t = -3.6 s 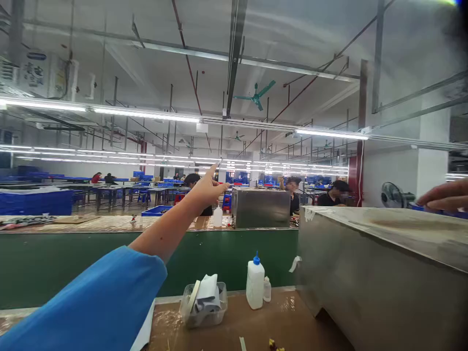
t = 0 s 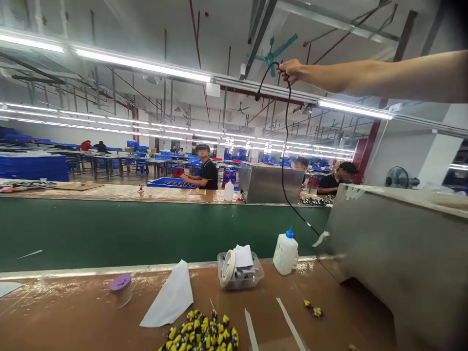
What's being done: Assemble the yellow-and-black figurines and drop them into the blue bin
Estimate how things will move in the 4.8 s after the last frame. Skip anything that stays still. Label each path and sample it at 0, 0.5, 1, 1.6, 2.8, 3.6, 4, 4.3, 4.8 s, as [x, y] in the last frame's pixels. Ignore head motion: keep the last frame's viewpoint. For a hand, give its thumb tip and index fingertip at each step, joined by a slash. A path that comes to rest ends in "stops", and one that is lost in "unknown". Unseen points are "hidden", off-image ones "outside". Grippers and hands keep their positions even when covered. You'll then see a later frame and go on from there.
yellow-and-black figurine: [307, 304] [307, 304] [307, 304] [310, 303] [313, 297] [317, 294] [302, 308] [296, 316] [296, 315]

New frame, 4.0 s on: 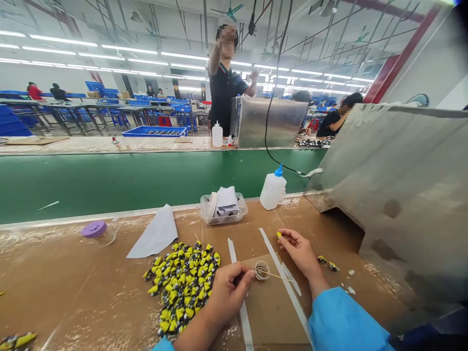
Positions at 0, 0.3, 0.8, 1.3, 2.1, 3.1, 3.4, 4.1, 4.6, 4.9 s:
yellow-and-black figurine: [280, 235] [274, 241] [273, 240] [273, 240] [273, 240] [273, 239] [256, 274] [261, 316] [269, 317] [269, 315]
left hand: [253, 272]/[252, 283] [234, 258]/[237, 264] [203, 300]/[205, 293] [242, 290]/[244, 282] [245, 290]/[245, 278] [261, 245]/[258, 240] [258, 270]/[259, 264] [262, 319]/[260, 308] [270, 318]/[268, 308] [274, 320]/[270, 308]
right hand: [279, 238]/[278, 232] [278, 244]/[277, 238] [289, 248]/[286, 242] [292, 240]/[288, 235] [314, 244]/[310, 237] [277, 245]/[269, 236] [264, 281]/[250, 265] [274, 325]/[265, 323] [284, 324]/[277, 328] [284, 324]/[277, 327]

